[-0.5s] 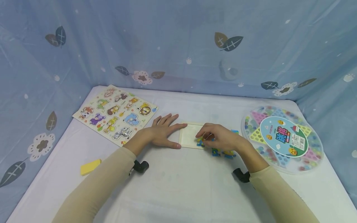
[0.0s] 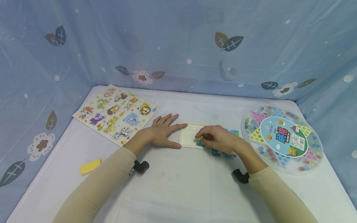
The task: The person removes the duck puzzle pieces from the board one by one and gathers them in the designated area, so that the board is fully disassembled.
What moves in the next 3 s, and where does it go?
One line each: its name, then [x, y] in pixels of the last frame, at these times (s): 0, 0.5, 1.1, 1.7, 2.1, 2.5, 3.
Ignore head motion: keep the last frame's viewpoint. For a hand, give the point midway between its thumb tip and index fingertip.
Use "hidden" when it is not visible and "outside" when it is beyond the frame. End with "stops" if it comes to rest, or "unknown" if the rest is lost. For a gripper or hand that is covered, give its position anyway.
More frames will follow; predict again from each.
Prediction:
blue and green jigsaw piece: [200, 141] [204, 141] [217, 141] [228, 143] [238, 151] [241, 154] [239, 155]
right hand: [200, 141] [205, 140] [219, 142] [231, 146] [239, 152] [242, 154] [240, 155]

